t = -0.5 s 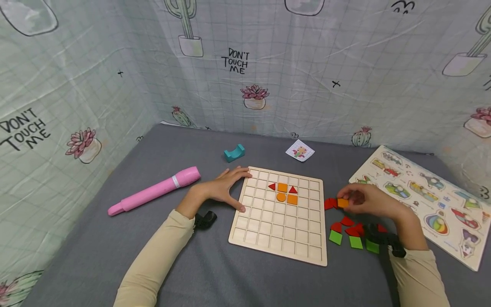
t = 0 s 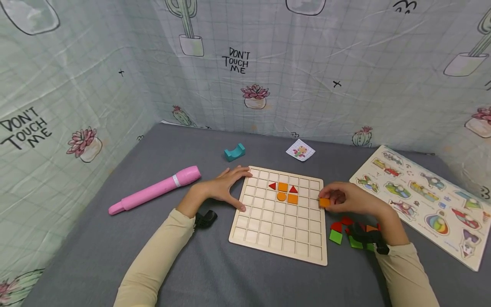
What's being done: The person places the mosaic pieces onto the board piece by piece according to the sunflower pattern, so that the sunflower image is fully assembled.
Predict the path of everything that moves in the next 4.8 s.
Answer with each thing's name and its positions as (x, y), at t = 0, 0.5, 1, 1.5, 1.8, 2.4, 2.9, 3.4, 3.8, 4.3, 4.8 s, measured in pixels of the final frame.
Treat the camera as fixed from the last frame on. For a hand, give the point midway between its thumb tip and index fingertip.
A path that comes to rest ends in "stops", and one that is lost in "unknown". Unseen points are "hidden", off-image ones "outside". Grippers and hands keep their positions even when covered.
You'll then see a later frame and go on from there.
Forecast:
orange square tile: (325, 203) (304, 198) (284, 196) (273, 196) stops
right hand: (322, 204) (302, 199) (283, 198) (272, 198) (271, 197) (270, 197) (286, 199) (311, 199) (329, 201) (346, 212) (363, 215)

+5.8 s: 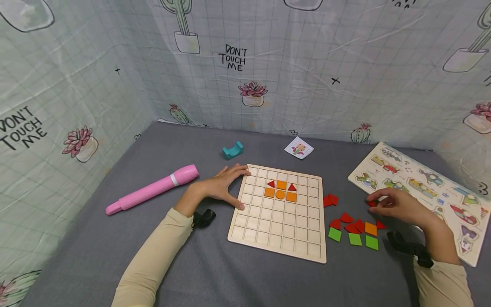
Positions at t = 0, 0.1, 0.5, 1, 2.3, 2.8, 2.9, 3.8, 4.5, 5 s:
red triangle tile: (372, 204) (372, 205) (364, 204) (357, 202) (302, 208) (292, 207) stops
right hand: (369, 208) (369, 208) (362, 207) (352, 206) (297, 213) (287, 211) (287, 211) (292, 209) (337, 209) (363, 212)

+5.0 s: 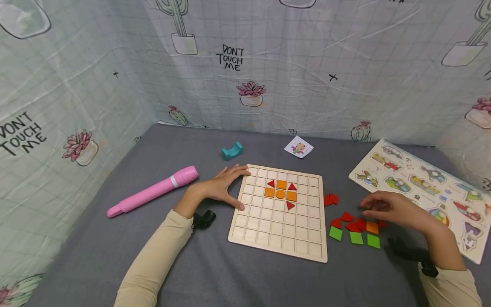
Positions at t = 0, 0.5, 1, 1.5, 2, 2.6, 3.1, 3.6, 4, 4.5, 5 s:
red triangle tile: (381, 224) (381, 225) (374, 217) (368, 210) (357, 210) (313, 205) (289, 203) (273, 205) (269, 203) stops
right hand: (363, 211) (377, 224) (374, 218) (369, 213) (355, 214) (311, 209) (286, 206) (271, 209) (267, 207) stops

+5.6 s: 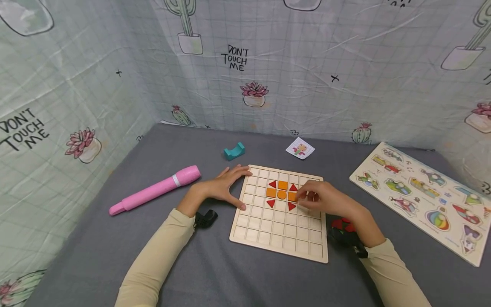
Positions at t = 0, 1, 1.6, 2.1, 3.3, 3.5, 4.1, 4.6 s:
orange square tile: (369, 225) (369, 225) (366, 224) (360, 217) (333, 207) (325, 208) (300, 208) (284, 207)
right hand: (297, 203) (356, 215) (364, 224) (358, 218) (332, 209) (324, 210) (298, 210) (283, 211)

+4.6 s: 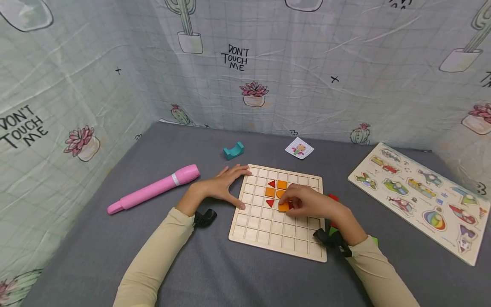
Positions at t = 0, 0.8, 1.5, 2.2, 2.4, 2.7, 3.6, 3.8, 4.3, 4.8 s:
green square tile: (333, 231) (333, 231) (333, 231) (333, 231) (336, 234) (334, 234) (332, 224) (332, 224) (332, 223) (331, 220)
right hand: (282, 210) (279, 207) (301, 213) (332, 230) (334, 232) (333, 233) (333, 224) stops

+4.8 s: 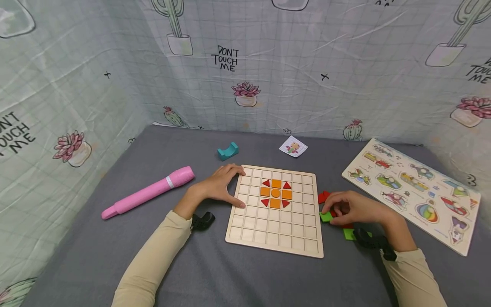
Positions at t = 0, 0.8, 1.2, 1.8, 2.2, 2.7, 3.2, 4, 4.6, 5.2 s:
green square tile: (326, 217) (300, 216) (291, 218) (280, 217) (275, 214) stops
right hand: (326, 220) (299, 219) (290, 223) (279, 221) (273, 219) (276, 217) (299, 209) (319, 200) (323, 200) (314, 204)

